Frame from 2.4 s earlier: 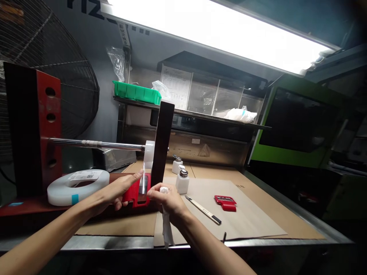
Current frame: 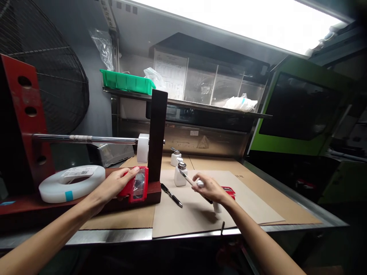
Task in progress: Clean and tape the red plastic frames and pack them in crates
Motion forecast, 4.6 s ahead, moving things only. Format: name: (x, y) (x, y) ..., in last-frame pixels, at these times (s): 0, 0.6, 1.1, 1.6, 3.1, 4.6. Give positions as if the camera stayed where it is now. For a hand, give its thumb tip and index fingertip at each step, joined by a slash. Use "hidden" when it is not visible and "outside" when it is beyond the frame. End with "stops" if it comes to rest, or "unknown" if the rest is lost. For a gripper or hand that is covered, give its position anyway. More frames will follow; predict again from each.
red plastic frame with clear window: (136, 185) (134, 187) (132, 189) hidden (125, 180) (138, 178)
white cleaning cloth: (209, 196) hidden hidden hidden (164, 189) (165, 214)
utility knife: (189, 180) (155, 167) (152, 168) (178, 187) (213, 207) (213, 207)
left hand: (142, 167)/(134, 181) (140, 169)/(126, 182) (140, 171)/(129, 183) unknown
right hand: (193, 186)/(193, 184) (157, 169)/(161, 170) (156, 170)/(159, 171) (181, 188)/(185, 190) (151, 160)/(151, 169) (145, 190)/(150, 192)

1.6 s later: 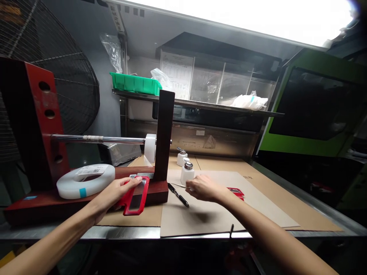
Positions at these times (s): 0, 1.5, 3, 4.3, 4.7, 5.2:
red plastic frame with clear window: hidden (134, 179) (146, 176) (148, 178) stops
white cleaning cloth: hidden (171, 188) (173, 214) (187, 212) (192, 186) hidden
utility knife: (185, 186) (221, 208) stops
right hand: (188, 188)/(192, 190) (159, 160)/(158, 168) (153, 189)/(157, 191) (155, 199)/(149, 199) (162, 188)/(152, 165) (194, 186)/(195, 189)

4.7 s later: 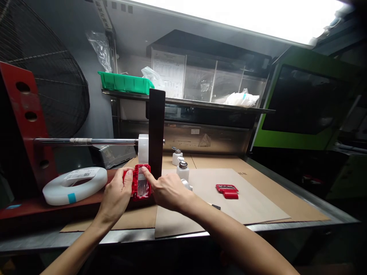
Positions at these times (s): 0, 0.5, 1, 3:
utility knife: (214, 206) (214, 206) (196, 199) hidden
left hand: (133, 169)/(134, 172) (133, 168)/(134, 175) (144, 170)/(134, 177) unknown
right hand: (156, 189)/(145, 166) (189, 185)/(190, 188) (202, 201)/(205, 202) unknown

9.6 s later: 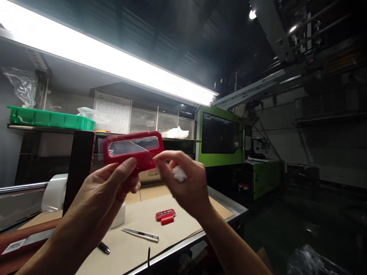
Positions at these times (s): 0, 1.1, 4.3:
red plastic frame with clear window: (134, 150) (108, 170) (111, 119)
white cleaning cloth: (179, 174) (153, 197) (153, 231)
left hand: (139, 161)/(137, 168) (110, 178)/(110, 183) (117, 128)/(119, 140)
right hand: (157, 164)/(154, 162) (124, 150)/(130, 159) (131, 205)/(154, 214)

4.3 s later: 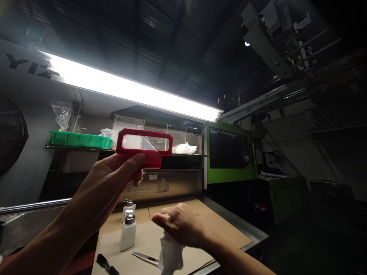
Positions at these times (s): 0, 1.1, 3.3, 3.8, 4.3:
red plastic frame with clear window: (144, 147) outside hidden hidden (121, 171)
white cleaning cloth: (170, 251) outside (134, 216) (135, 214) (177, 173)
left hand: (149, 154)/(147, 162) outside unknown
right hand: (150, 222)/(170, 232) outside (134, 218)/(138, 224) (135, 217)/(137, 221) (173, 177)/(173, 186)

